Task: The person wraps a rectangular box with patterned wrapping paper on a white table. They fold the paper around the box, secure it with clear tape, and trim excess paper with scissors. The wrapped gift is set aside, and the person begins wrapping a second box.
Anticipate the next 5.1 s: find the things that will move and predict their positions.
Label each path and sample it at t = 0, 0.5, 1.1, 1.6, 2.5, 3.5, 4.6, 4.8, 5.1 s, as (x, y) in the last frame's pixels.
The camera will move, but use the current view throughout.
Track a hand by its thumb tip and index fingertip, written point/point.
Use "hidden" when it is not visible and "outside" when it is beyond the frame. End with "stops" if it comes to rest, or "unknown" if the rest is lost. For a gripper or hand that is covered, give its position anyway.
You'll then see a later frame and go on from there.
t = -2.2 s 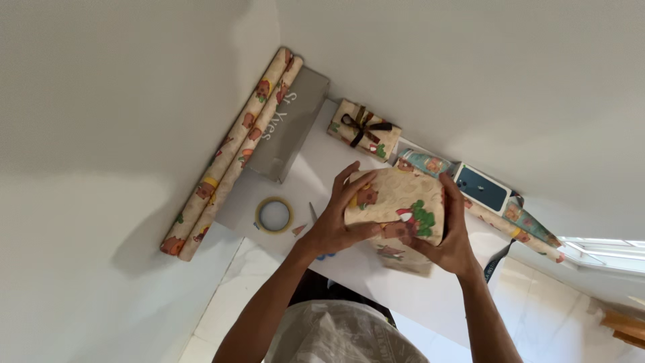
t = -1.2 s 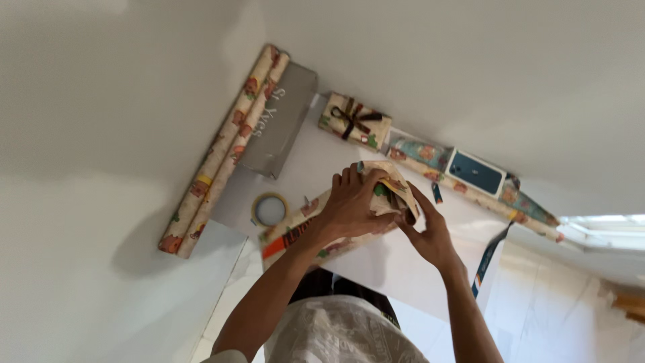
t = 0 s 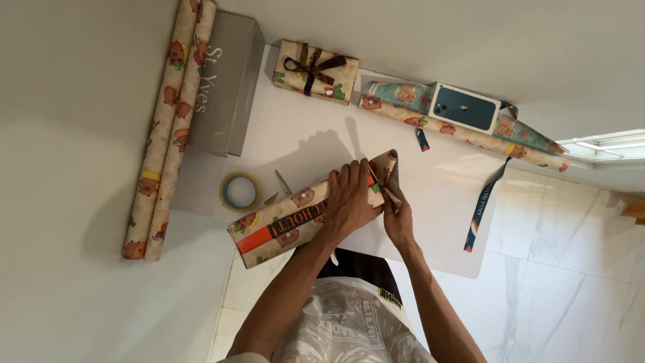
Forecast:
long box in cream patterned wrapping paper: (310, 214) (307, 216) (305, 219) (305, 220) (316, 228) stops
left hand: (381, 207)/(362, 160) (375, 210)/(378, 167) (372, 213)/(372, 174) (368, 214)/(366, 176) (353, 223)/(357, 171) (357, 221)/(363, 180) (359, 218)/(362, 188) (358, 219)/(356, 193) (358, 217)/(356, 191)
right hand: (385, 196)/(384, 181) (381, 192)/(384, 182) (377, 197)/(385, 186) (376, 193)/(401, 198) (358, 202)/(365, 191) stops

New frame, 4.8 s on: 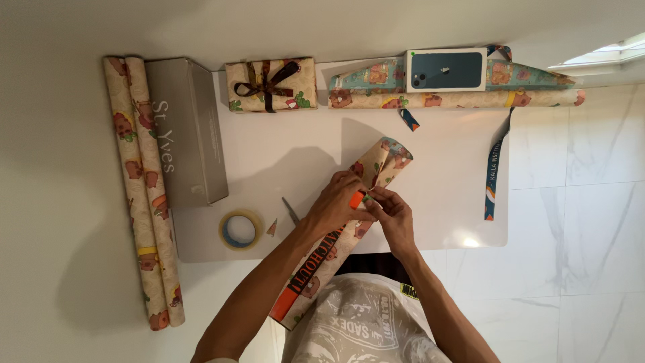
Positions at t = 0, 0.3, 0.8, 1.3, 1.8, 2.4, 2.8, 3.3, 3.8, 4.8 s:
long box in cream patterned wrapping paper: (330, 244) (330, 244) (329, 244) (329, 243) (328, 244) (324, 249) (325, 249) (324, 250) (323, 251) (316, 250)
left hand: (372, 222)/(363, 193) (372, 220)/(362, 193) (375, 219)/(369, 196) (378, 225)/(368, 195) (375, 223)/(365, 202) (376, 221)/(372, 197) (376, 221)/(366, 198) (376, 218)/(363, 176) (368, 213)/(356, 181) (365, 224)/(351, 185)
right hand: (370, 202)/(372, 190) (369, 202)/(369, 189) (378, 194)/(369, 192) (381, 195)/(370, 189) (385, 177)/(389, 167) (377, 186)/(370, 172) (373, 196)/(366, 174) (363, 213)/(360, 176) (366, 208)/(361, 180) (371, 213)/(367, 192)

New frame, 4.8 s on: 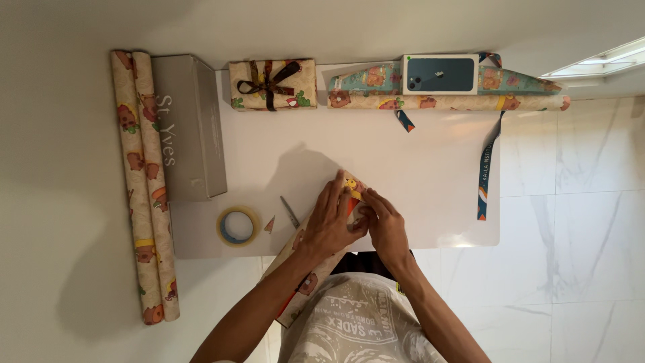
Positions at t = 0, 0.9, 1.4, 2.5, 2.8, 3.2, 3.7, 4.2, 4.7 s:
long box in cream patterned wrapping paper: (314, 250) (313, 250) (315, 246) (327, 230) (323, 234) (329, 244) stops
left hand: (363, 223)/(349, 185) (366, 220)/(352, 190) (369, 216)/(361, 188) (368, 186)/(361, 175) (361, 186)/(362, 181) (364, 190)/(353, 196) (363, 190)/(357, 194) stops
right hand: (369, 212)/(364, 191) (374, 219)/(367, 205) (382, 212)/(380, 210) (387, 181)/(402, 172) (375, 198)/(370, 191) (357, 212)/(366, 191) (360, 210)/(365, 200) (362, 209)/(374, 190) (360, 208)/(362, 193)

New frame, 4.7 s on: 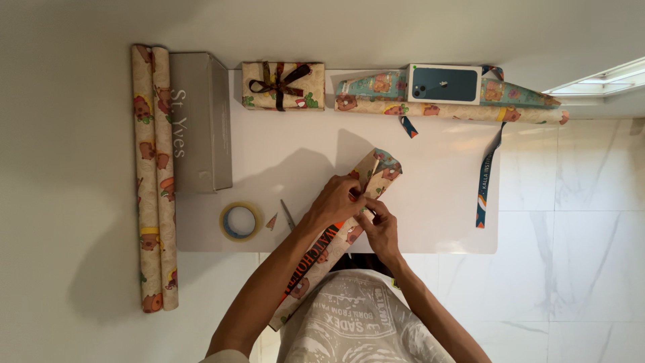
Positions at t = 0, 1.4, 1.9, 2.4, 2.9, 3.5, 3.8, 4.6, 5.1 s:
long box in cream patterned wrapping paper: (324, 245) (318, 244) (310, 251) (301, 247) (346, 213) (375, 167) (365, 147) (374, 148) (376, 152)
left hand: (361, 199)/(355, 199) (357, 218)/(352, 190) (366, 221)/(349, 199) (345, 238)/(343, 200) (366, 230)/(343, 194) (395, 181)/(363, 157) (389, 169)/(358, 144) (374, 158)/(367, 150) (376, 164)/(372, 162)
right hand: (357, 213)/(359, 200) (355, 213)/(358, 200) (362, 213)/(350, 209) (365, 226)/(347, 208) (373, 207)/(364, 199) (397, 175)/(395, 157) (382, 159)/(380, 144) (388, 151)/(384, 143) (400, 165)/(438, 110)

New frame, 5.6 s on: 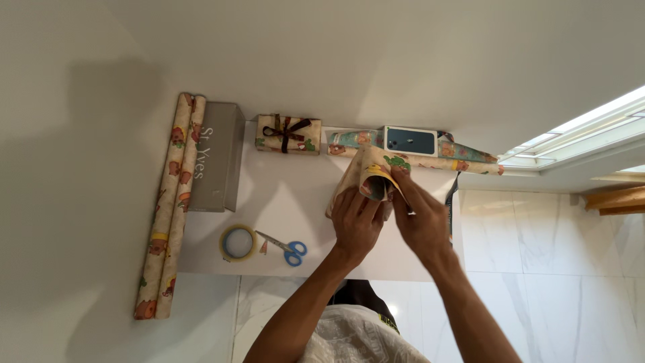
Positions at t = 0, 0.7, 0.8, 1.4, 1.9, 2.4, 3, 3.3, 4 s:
long box in cream patterned wrapping paper: (367, 184) (371, 183) (370, 182) (373, 184) (375, 181) (376, 185) (378, 186) (381, 185) (384, 182)
left hand: (384, 198)/(383, 187) (386, 197)/(375, 191) (385, 197)/(374, 192) (385, 199)/(370, 180) (387, 201)/(381, 196) (378, 210)/(375, 200) (360, 172)/(354, 171) (357, 179)/(378, 165) (354, 194)/(373, 177)
right hand: (393, 190)/(395, 168) (409, 196)/(394, 184) (414, 196)/(392, 188) (402, 187)/(388, 174) (386, 202)/(376, 175) (393, 222)/(371, 177) (394, 224)/(372, 180) (396, 219)/(379, 183) (403, 206)/(397, 179)

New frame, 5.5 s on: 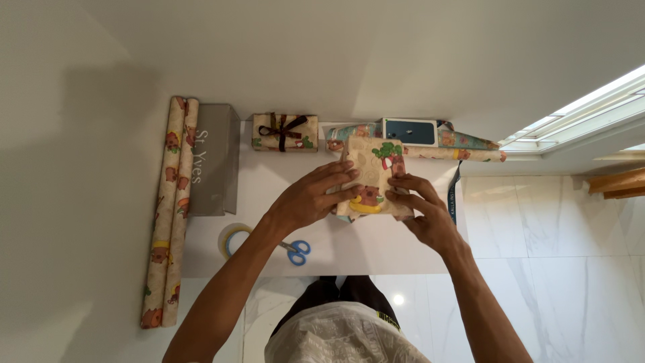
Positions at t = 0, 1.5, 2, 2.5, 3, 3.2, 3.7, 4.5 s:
left hand: (336, 204)/(362, 188) (365, 180)/(384, 161) (361, 193)/(368, 160) (375, 209)/(371, 152) (377, 214)/(370, 155) (376, 213)/(375, 156) (381, 200)/(379, 155) (344, 163)/(352, 144)
right hand: (392, 216)/(385, 194) (409, 206)/(378, 187) (400, 196)/(382, 181) (403, 189)/(406, 150) (417, 199)/(399, 173) (403, 199)/(390, 179) (394, 190)/(391, 174) (398, 189)/(399, 180)

